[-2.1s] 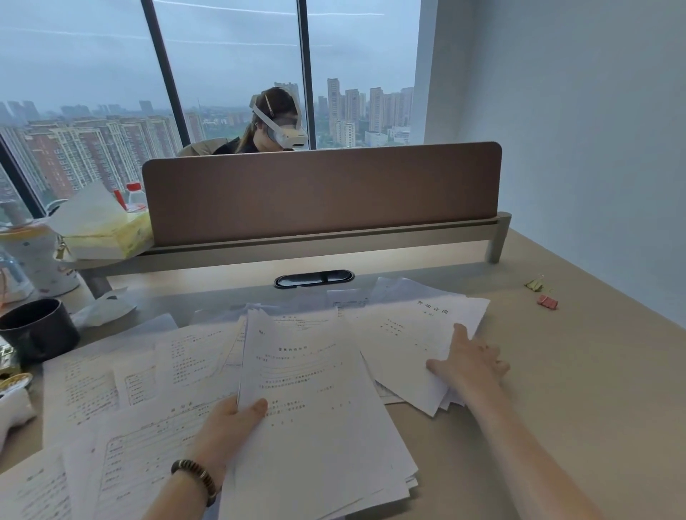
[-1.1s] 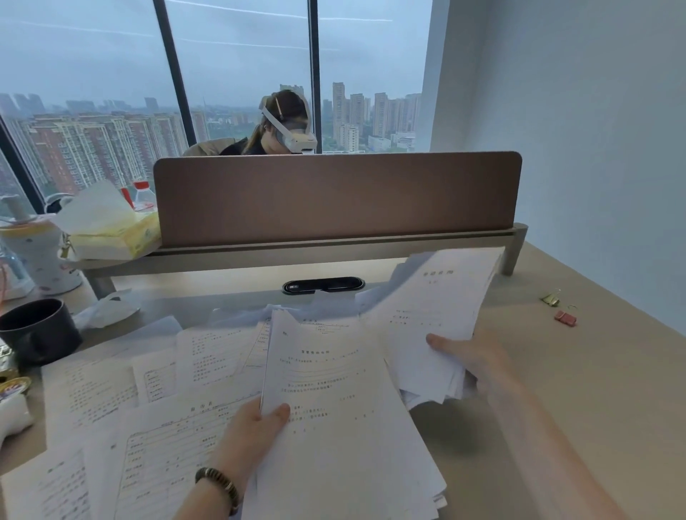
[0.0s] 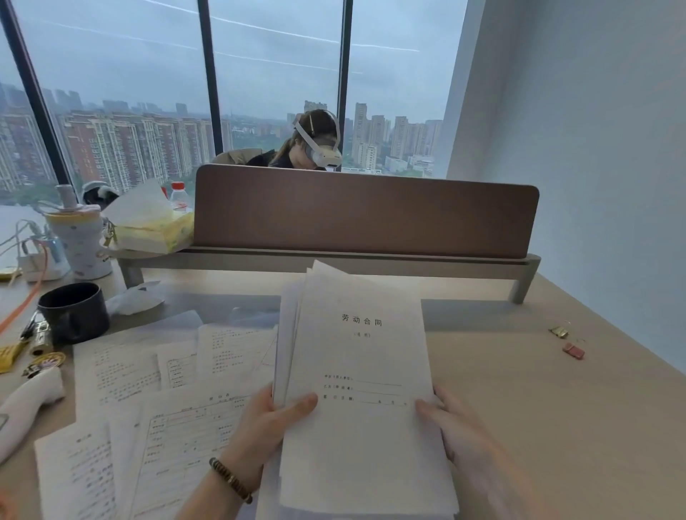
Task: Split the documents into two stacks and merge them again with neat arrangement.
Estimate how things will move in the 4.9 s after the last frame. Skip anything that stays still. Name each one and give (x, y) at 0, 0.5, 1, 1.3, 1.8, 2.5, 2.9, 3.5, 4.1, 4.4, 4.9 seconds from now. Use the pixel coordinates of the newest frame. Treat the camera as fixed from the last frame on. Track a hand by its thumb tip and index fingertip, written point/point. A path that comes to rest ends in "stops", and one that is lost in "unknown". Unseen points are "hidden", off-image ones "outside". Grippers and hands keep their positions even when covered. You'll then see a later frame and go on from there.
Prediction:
thick stack of white documents: (362, 391) (378, 359) (384, 366) (385, 373) (328, 379) (168, 468) (221, 442) (299, 405) (275, 404) stops
bunch of printed table forms: (191, 429) (191, 429) (191, 429) (191, 429) (191, 429) (299, 401) (330, 397) (395, 391) (380, 399) (388, 400) (385, 413)
left hand: (327, 402)/(318, 387) (336, 398)/(332, 369) (342, 392)/(338, 360) (342, 408)/(346, 390) (275, 384)/(283, 398) (97, 474)/(112, 481) (168, 435)/(179, 445) (256, 389)/(261, 401) (231, 391)/(238, 396) stops
right hand: (415, 407)/(404, 390) (443, 382)/(440, 366) (441, 375)/(449, 354) (431, 398)/(435, 371) (387, 391)/(382, 387) (292, 425)/(315, 420) (313, 424)/(352, 373) (425, 382)/(442, 353) (417, 376)/(408, 380) (407, 397)/(409, 385) (415, 383)/(406, 386)

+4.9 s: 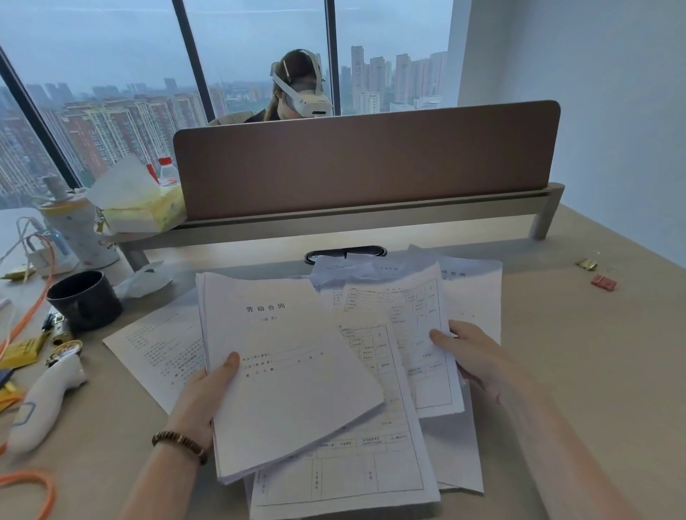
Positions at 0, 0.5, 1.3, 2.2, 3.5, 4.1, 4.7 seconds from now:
thick stack of white documents: (283, 369) (284, 368) (299, 373) (281, 365) (285, 360) (317, 374) (331, 380)
bunch of printed table forms: (399, 367) (397, 370) (401, 367) (398, 367) (385, 398) (404, 374) (400, 334)
left hand: (241, 356)/(250, 363) (242, 355)/(250, 362) (253, 362)/(262, 367) (239, 353)/(249, 357) (241, 353)/(254, 353) (271, 360)/(283, 362) (286, 370)/(274, 346)
right hand: (429, 334)/(420, 338) (432, 334)/(440, 346) (419, 334)/(424, 346) (431, 330)/(427, 340) (383, 380)/(394, 326) (391, 341)/(401, 324) (380, 346)/(388, 336)

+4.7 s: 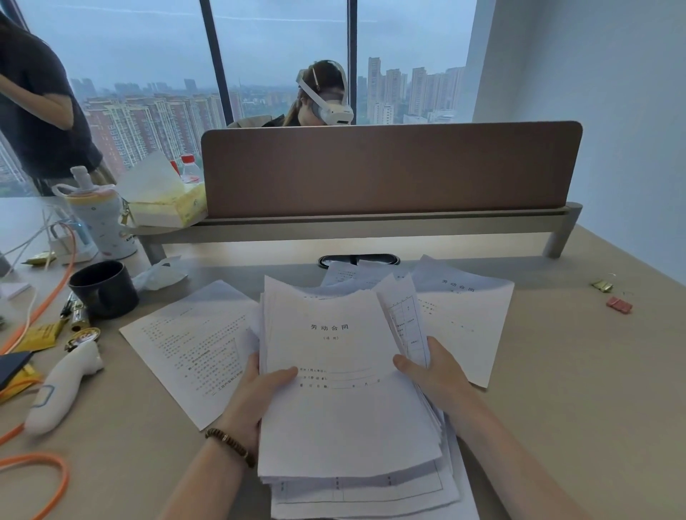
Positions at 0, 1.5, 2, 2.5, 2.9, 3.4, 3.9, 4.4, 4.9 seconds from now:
thick stack of white documents: (343, 384) (346, 324) (349, 353) (341, 383) (342, 335) (342, 262) (347, 283) (354, 303) (359, 314)
left hand: (300, 371)/(288, 346) (301, 360)/(299, 328) (292, 364)/(291, 321) (291, 326)/(286, 321) (277, 279)/(270, 266) (298, 295)/(288, 317) (313, 330)/(314, 328) (318, 334)/(313, 318) (324, 347)/(320, 327)
right hand: (394, 353)/(402, 344) (407, 338)/(413, 305) (394, 328)/(414, 286) (383, 319)/(408, 292) (384, 329)/(398, 335) (391, 282)/(419, 314) (389, 320)/(401, 324) (392, 311)/(413, 280) (392, 317)/(403, 296)

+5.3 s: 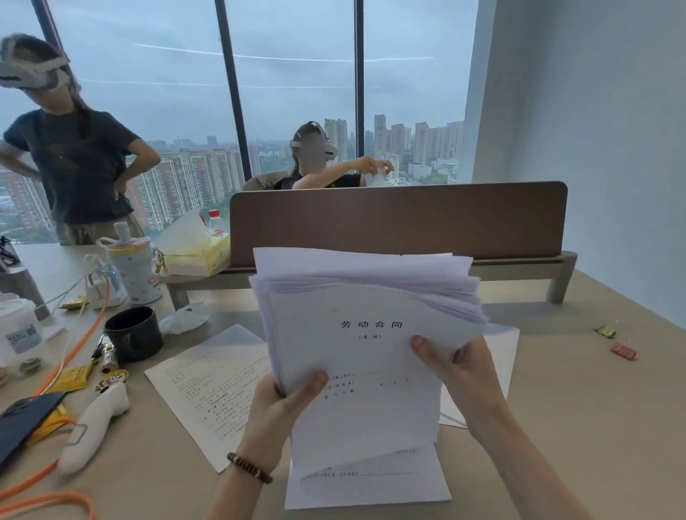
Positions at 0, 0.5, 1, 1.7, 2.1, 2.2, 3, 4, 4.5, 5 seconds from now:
thick stack of white documents: (367, 362) (363, 357) (362, 359) (365, 364) (373, 360) (375, 362) (377, 361) (369, 349) (366, 375) (339, 412)
few loose contract sheets: (498, 359) (498, 359) (498, 359) (498, 359) (498, 359) (498, 359) (498, 359) (498, 359) (498, 359) (433, 363)
left hand: (329, 381)/(324, 367) (335, 385)/(330, 370) (332, 385)/(334, 371) (317, 375)/(329, 373) (288, 358)/(314, 380) (290, 357)/(306, 390) (296, 417)/(321, 386) (330, 384)/(330, 390) (323, 376)/(330, 377) (297, 406)/(303, 418)
right hand: (412, 341)/(426, 318) (412, 279)/(485, 195) (410, 278)/(398, 247) (428, 315)/(430, 277) (419, 344)/(415, 333) (421, 342)/(418, 332) (424, 342)/(422, 333) (405, 362)/(419, 354) (405, 360)/(418, 351) (440, 395)/(446, 407)

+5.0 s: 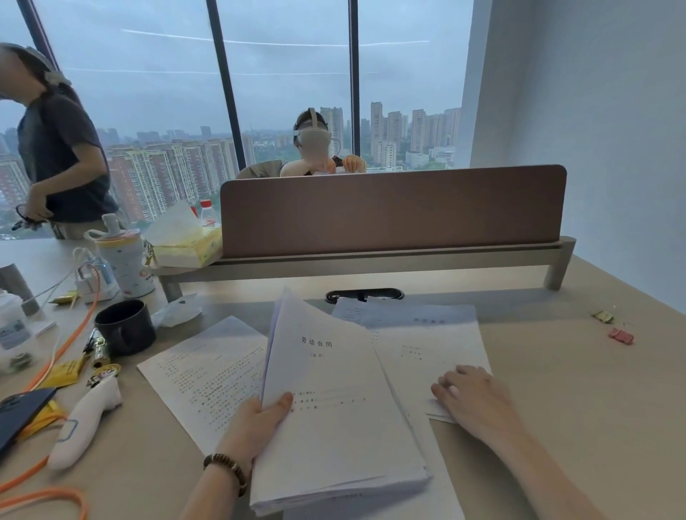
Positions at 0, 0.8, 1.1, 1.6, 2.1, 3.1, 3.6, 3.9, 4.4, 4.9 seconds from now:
thick stack of white documents: (334, 402) (334, 402) (340, 400) (330, 389) (288, 387) (293, 394) (320, 419) (304, 391) (321, 401) (333, 400)
few loose contract sheets: (429, 352) (418, 371) (418, 369) (415, 375) (388, 358) (400, 371) (422, 398) (415, 392) (408, 411) (395, 375)
sheet with dense handwriting: (209, 377) (209, 377) (209, 377) (209, 377) (209, 377) (209, 377) (209, 377) (431, 342) (392, 341) hidden
left hand: (292, 397)/(299, 409) (294, 398)/(300, 407) (300, 397)/(305, 402) (289, 389)/(296, 395) (256, 393)/(258, 396) (256, 396)/(257, 403) (283, 414)/(289, 424) (267, 394)/(274, 401) (280, 399)/(286, 405) (289, 402)/(296, 406)
right hand: (437, 383)/(443, 395) (438, 381)/(453, 354) (431, 377)/(446, 363) (422, 387)/(426, 372) (428, 355)/(424, 352) (425, 375)/(427, 363) (422, 391)/(423, 380) (434, 369)/(439, 376) (416, 380)/(423, 383) (403, 361)/(402, 363)

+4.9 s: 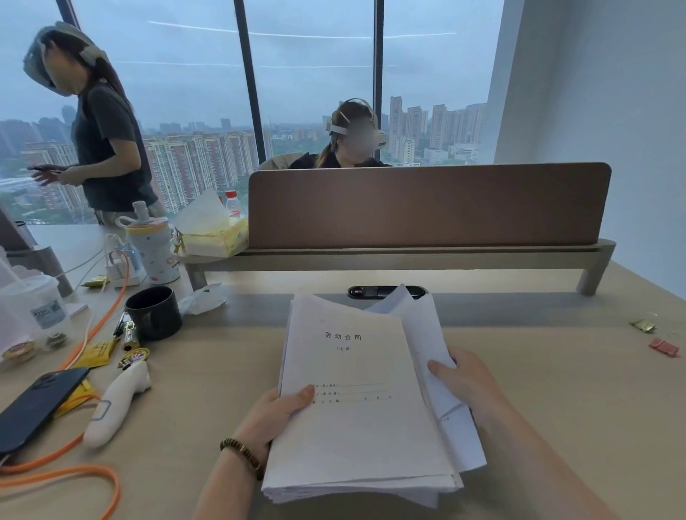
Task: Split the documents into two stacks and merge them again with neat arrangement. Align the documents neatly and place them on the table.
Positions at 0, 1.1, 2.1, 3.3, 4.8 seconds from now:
thick stack of white documents: (359, 397) (371, 400) (387, 333) (397, 321) (407, 327)
left hand: (315, 396)/(322, 400) (328, 397)/(330, 398) (334, 359)/(340, 356) (356, 363)/(357, 361) (369, 359)/(367, 347)
right hand: (430, 361)/(429, 363) (409, 391)/(413, 354) (445, 356)/(459, 347) (448, 350)/(460, 344) (457, 346)/(470, 324)

